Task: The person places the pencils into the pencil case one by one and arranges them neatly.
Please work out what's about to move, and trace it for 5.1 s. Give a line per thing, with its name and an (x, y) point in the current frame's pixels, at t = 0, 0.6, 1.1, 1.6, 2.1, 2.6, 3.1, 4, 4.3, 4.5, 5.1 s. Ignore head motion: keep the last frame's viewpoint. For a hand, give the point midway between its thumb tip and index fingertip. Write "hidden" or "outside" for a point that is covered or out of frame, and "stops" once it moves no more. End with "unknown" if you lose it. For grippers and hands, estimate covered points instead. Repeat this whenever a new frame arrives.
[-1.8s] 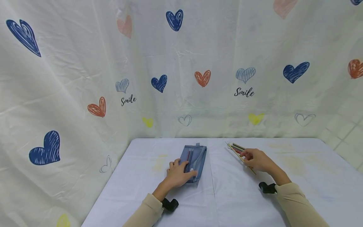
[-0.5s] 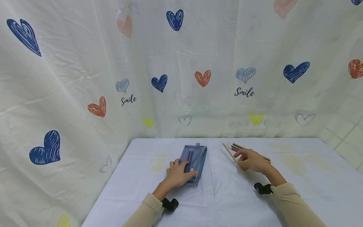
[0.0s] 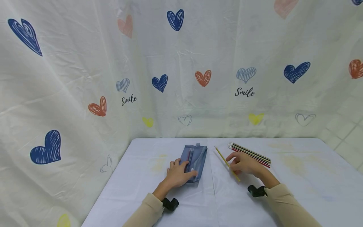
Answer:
yellow pencil: (227, 164) (220, 168) (212, 171) (206, 169) (201, 167) (196, 165) (191, 162) stops
right hand: (233, 166) (226, 170) (216, 172) (211, 169) (206, 166) (204, 166) (202, 167) (239, 152) (249, 151) (252, 153) (254, 157)

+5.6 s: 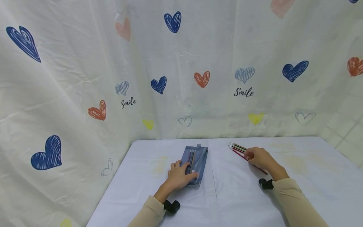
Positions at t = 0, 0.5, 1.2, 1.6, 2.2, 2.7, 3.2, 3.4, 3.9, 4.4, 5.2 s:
red striped pencil: (249, 161) (249, 161) (247, 159) (244, 157) (238, 156) (232, 157) (227, 163) (224, 165) (219, 169) (213, 171) (202, 167)
right hand: (253, 161) (254, 161) (250, 158) (248, 157) (242, 154) (237, 155) (231, 160) (228, 162) (222, 166) (217, 168) (206, 163)

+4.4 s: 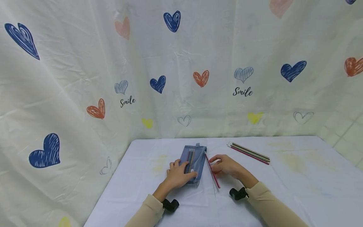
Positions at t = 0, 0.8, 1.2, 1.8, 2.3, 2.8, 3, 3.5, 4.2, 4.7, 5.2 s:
red striped pencil: (212, 170) (200, 166) (197, 165) (194, 163) stops
right hand: (216, 167) (205, 162) (204, 161) (204, 163) (217, 158) (238, 150) (244, 149) (252, 151) (255, 157) (253, 160) (251, 160)

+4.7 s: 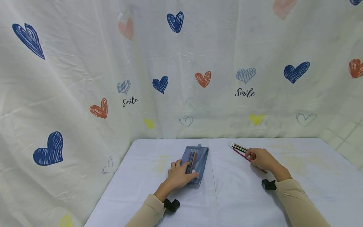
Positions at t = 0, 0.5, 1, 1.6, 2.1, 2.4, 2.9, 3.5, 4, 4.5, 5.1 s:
red striped pencil: (249, 160) (248, 161) (245, 158) (243, 156) (242, 156) (239, 156) (234, 160) (226, 165) (220, 168) (213, 170) (204, 168)
right hand: (254, 161) (253, 161) (249, 158) (248, 156) (246, 155) (244, 155) (238, 159) (230, 164) (224, 168) (217, 169) (209, 165)

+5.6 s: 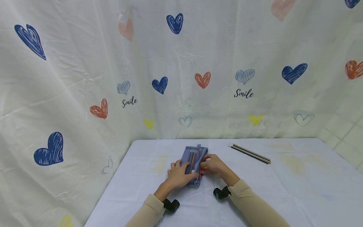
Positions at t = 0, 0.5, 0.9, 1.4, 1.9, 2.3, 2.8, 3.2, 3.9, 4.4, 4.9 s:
right hand: (206, 164) (205, 164) (204, 163) (203, 165) (205, 163) (216, 158) (235, 152) (250, 152) (257, 154) (257, 158) (256, 159)

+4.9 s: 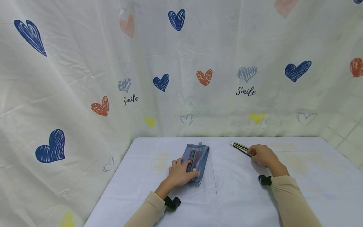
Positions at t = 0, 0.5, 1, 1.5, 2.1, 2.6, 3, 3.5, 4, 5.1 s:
black striped pencil: (250, 156) (249, 156) (248, 155) (243, 153) (236, 154) (226, 161) (218, 167) (214, 166) (207, 167) (198, 164)
right hand: (257, 158) (256, 158) (254, 156) (249, 154) (242, 154) (231, 161) (224, 167) (218, 165) (211, 164) (204, 164)

